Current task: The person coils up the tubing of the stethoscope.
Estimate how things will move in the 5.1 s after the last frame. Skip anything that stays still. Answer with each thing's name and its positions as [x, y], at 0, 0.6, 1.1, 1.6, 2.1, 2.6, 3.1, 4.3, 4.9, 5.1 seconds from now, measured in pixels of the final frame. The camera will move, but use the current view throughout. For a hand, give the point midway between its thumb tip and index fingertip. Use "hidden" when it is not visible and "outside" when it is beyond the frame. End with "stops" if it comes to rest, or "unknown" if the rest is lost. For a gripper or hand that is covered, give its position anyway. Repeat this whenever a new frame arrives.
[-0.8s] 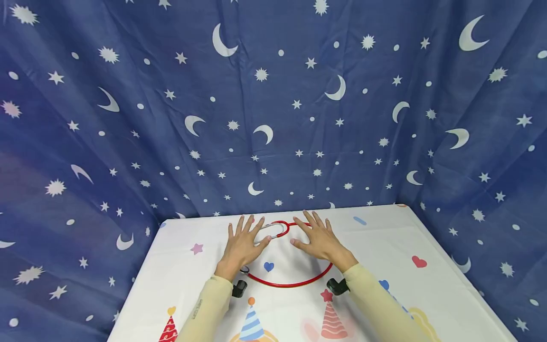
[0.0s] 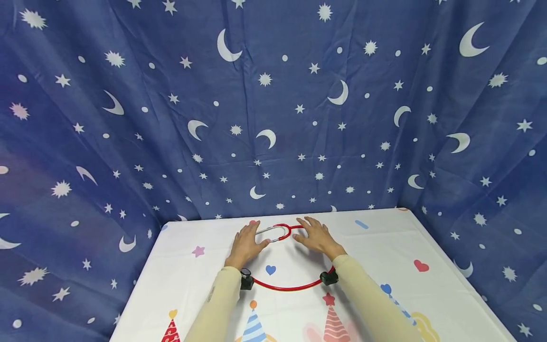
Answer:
red stethoscope: [291, 231] [291, 231] [292, 234] [290, 231] [292, 228] [294, 230] [289, 226] [285, 224] [279, 218] [278, 216]
left hand: [263, 231] [261, 239] [261, 243] [261, 245] [261, 244] [267, 244] [263, 242] [261, 239] [256, 236] [254, 235]
right hand: [295, 227] [300, 232] [303, 233] [302, 227] [306, 225] [308, 229] [315, 229] [302, 245] [315, 238] [313, 242]

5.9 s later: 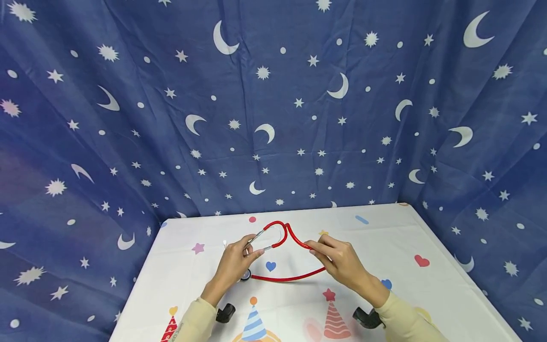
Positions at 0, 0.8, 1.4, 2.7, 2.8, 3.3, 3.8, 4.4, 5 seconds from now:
red stethoscope: [285, 227] [305, 259] [313, 262] [295, 237] [293, 233] [274, 222] [268, 219] [277, 224] [289, 239]
left hand: [260, 244] [274, 266] [284, 269] [273, 251] [270, 248] [256, 239] [250, 234] [258, 239] [269, 249]
right hand: [307, 248] [311, 225] [297, 227] [289, 249] [288, 249] [291, 256] [293, 264] [298, 259] [299, 245]

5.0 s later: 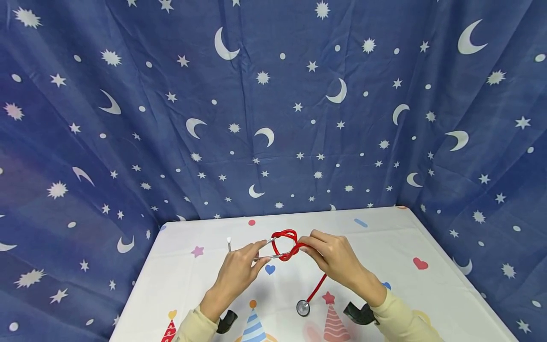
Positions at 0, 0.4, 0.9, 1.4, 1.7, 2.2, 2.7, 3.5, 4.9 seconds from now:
red stethoscope: [289, 241] [294, 248] [303, 259] [309, 266] [302, 256] [290, 242] [275, 228] [260, 219] [272, 233]
left hand: [268, 251] [274, 254] [282, 263] [287, 270] [283, 263] [275, 251] [263, 241] [250, 232] [260, 244]
right hand: [299, 247] [297, 238] [294, 237] [293, 244] [293, 240] [292, 239] [288, 236] [288, 250] [295, 275]

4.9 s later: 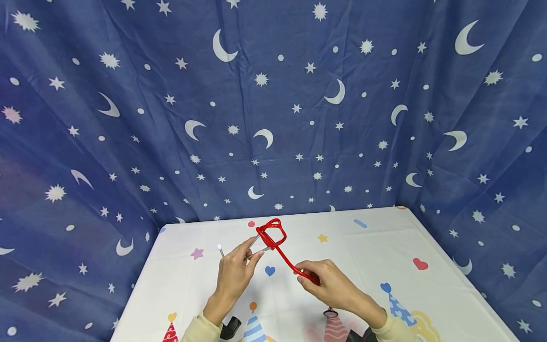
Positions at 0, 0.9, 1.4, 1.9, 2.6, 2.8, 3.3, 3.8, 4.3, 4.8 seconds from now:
red stethoscope: [272, 235] [291, 261] [299, 271] [307, 283] [308, 277] [306, 272] [298, 261] [283, 245] [274, 238] [269, 233]
left hand: [259, 246] [277, 268] [283, 276] [289, 284] [290, 280] [289, 277] [284, 269] [271, 255] [262, 249] [258, 247]
right hand: [294, 277] [297, 266] [297, 260] [299, 264] [301, 257] [301, 256] [304, 258] [302, 257] [301, 262] [300, 268]

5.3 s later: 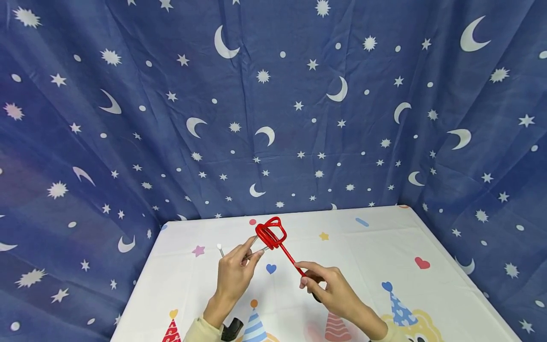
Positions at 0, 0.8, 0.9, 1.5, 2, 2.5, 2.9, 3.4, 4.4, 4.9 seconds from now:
red stethoscope: [271, 234] [280, 245] [283, 246] [291, 254] [289, 252] [288, 251] [289, 251] [288, 247] [291, 249] [293, 247]
left hand: [259, 245] [268, 253] [270, 254] [280, 260] [278, 259] [276, 257] [278, 258] [276, 255] [280, 258] [282, 256]
right hand: [298, 274] [295, 280] [292, 277] [296, 253] [294, 256] [293, 258] [296, 261] [297, 262] [295, 261] [298, 255]

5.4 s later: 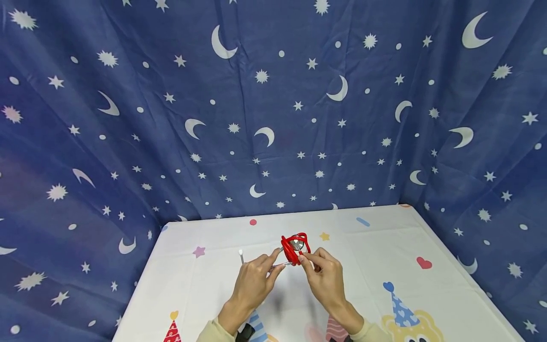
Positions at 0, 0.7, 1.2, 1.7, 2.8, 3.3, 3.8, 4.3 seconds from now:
right hand: [299, 257] [300, 254] [300, 251] [302, 250] [304, 246] [304, 244] [301, 244] [305, 241]

